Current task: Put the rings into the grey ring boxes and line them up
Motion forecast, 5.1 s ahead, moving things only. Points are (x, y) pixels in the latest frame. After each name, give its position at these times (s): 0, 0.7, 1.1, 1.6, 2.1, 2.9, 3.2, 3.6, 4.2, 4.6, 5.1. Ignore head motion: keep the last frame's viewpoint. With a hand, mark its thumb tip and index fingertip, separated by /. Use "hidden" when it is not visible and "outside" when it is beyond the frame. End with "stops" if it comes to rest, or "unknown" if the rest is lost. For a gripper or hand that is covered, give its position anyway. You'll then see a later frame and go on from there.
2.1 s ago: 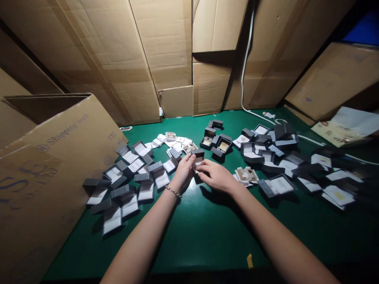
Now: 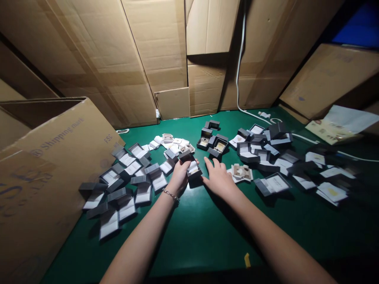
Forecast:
grey hinged ring box: (190, 166) (189, 164) (188, 164) (189, 165) (193, 163) (195, 164) (194, 163) (196, 172) (203, 174) (202, 175) (198, 176)
white ring cushion insert: (241, 172) (234, 163) (230, 159) (226, 154) (217, 152) (211, 155) (212, 155) (212, 155) (214, 153) (216, 155) (204, 167)
left hand: (194, 161)/(194, 158) (189, 156)/(192, 155) (187, 156)/(191, 155) (187, 156)/(193, 157) (192, 160)/(194, 156) (188, 156)/(197, 155) (186, 155)/(197, 155) (190, 156)/(197, 155) (197, 161)/(204, 161) (198, 163)/(208, 168) (198, 173)/(204, 165)
right hand: (203, 175)/(205, 158) (198, 176)/(197, 160) (222, 160)/(223, 156) (220, 155)/(222, 148) (221, 145)/(211, 146) (214, 149)/(206, 149) (215, 149)/(207, 149) (214, 148)/(206, 150) (217, 148)/(211, 147) (220, 149)/(212, 150) (210, 161)/(200, 161)

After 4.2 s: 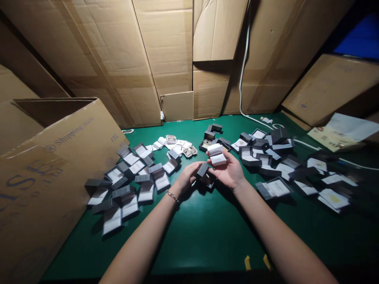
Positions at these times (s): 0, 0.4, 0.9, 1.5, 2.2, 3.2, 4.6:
grey hinged ring box: (205, 175) (204, 177) (200, 177) (189, 171) (191, 173) (188, 172) (187, 173)
white ring cushion insert: (217, 155) (219, 157) (207, 168) (210, 167) (211, 166) (208, 161) (209, 160)
left hand: (200, 163)/(206, 163) (201, 165)/(210, 170) (201, 174)/(206, 166) (191, 169)/(197, 165) (192, 171)/(199, 165) (190, 169)/(199, 165) (190, 167)/(201, 163)
right hand: (220, 150)/(213, 150) (223, 151)/(215, 152) (213, 162)/(203, 162) (210, 153)/(203, 164) (214, 151)/(210, 158) (209, 160)/(208, 155) (202, 162)/(206, 146)

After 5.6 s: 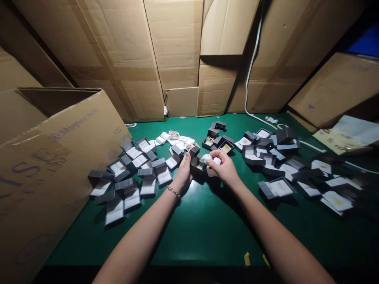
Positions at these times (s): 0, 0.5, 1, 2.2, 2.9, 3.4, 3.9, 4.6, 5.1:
white ring cushion insert: (211, 160) (208, 166) (208, 167) (207, 168) (206, 165) (207, 164) (200, 162) stops
left hand: (188, 150)/(197, 153) (195, 156)/(200, 152) (199, 158)/(201, 154) (201, 159)/(201, 153) (197, 155)/(196, 151) (199, 157)/(197, 151) (193, 152)/(196, 152) (200, 157)/(199, 153) (200, 166)/(195, 149)
right hand: (206, 160)/(210, 156) (203, 169)/(206, 162) (201, 169)/(203, 160) (197, 170)/(200, 158) (204, 169)/(204, 158) (204, 168)/(203, 159) (205, 161)/(200, 158) (206, 162)/(205, 159) (206, 161)/(205, 159)

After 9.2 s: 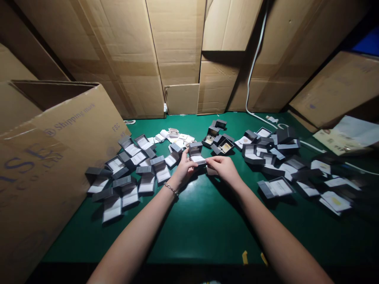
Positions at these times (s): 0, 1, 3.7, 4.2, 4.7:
white lid liner: hidden hidden hidden (188, 134) (210, 133)

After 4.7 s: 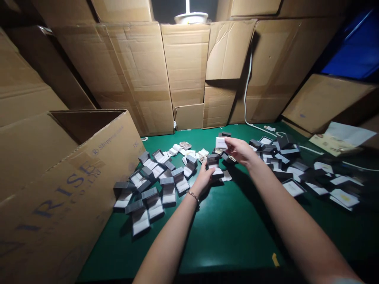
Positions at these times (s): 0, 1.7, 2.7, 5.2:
grey hinged ring box: hidden (222, 170) (223, 173) (162, 138)
white ring cushion insert: hidden (223, 176) (223, 179) (160, 142)
white lid liner: (221, 143) (220, 164) hidden hidden
right hand: (222, 138)/(217, 139) (223, 162)/(221, 158) (223, 165)/(223, 165) (205, 154)/(200, 154)

